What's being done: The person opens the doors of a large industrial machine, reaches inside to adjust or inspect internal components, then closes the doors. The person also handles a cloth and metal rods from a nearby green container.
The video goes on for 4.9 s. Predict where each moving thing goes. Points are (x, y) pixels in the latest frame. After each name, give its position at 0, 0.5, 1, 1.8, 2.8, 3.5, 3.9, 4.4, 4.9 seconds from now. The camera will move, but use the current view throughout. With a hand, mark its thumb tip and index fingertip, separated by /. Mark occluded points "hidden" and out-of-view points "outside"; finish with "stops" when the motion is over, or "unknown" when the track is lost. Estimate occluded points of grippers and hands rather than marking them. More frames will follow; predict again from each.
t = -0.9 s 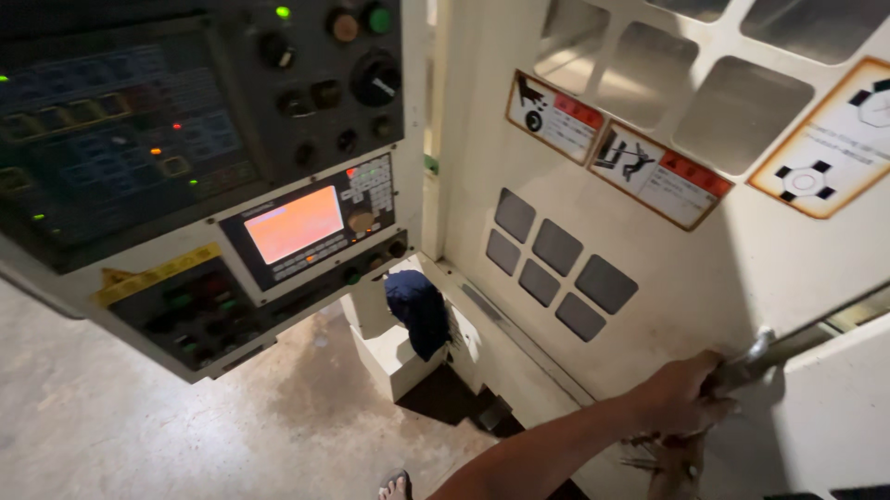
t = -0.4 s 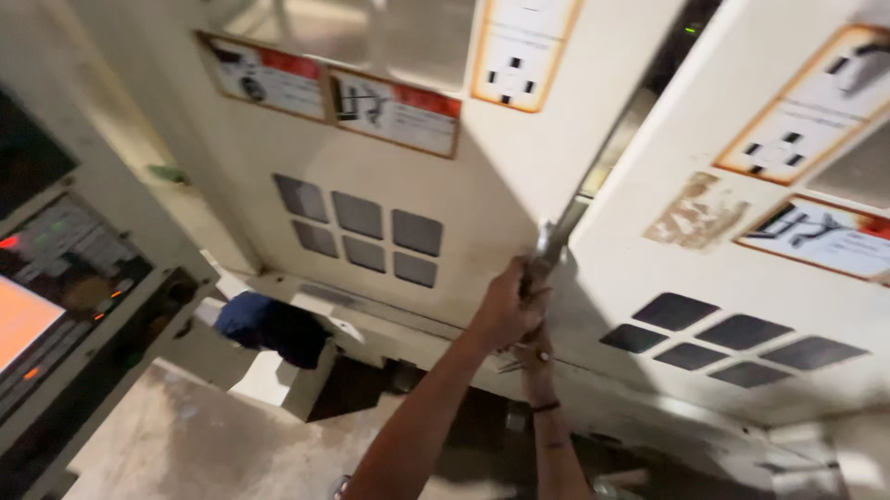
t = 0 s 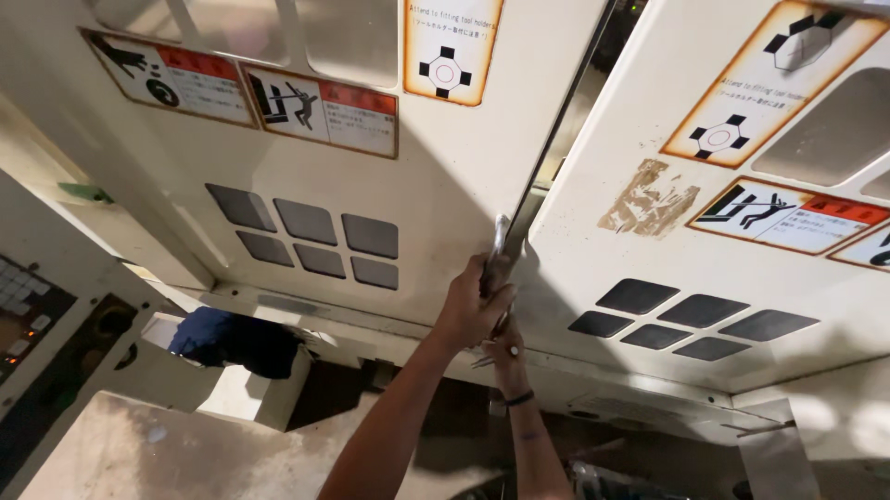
left hand: (510, 289)/(496, 261) (511, 293)/(498, 258) (510, 296)/(497, 258) (511, 298)/(499, 259) (511, 297)/(497, 257) (511, 298)/(499, 258) (518, 301)/(484, 251) (519, 307)/(520, 269) (521, 310)/(519, 262)

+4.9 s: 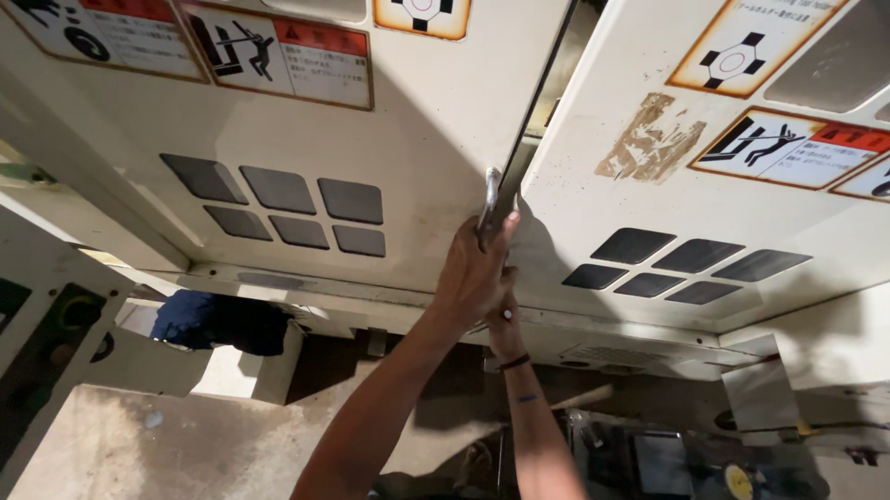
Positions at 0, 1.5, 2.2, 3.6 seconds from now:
left hand: (516, 268)/(516, 218) (513, 275)/(510, 261) stops

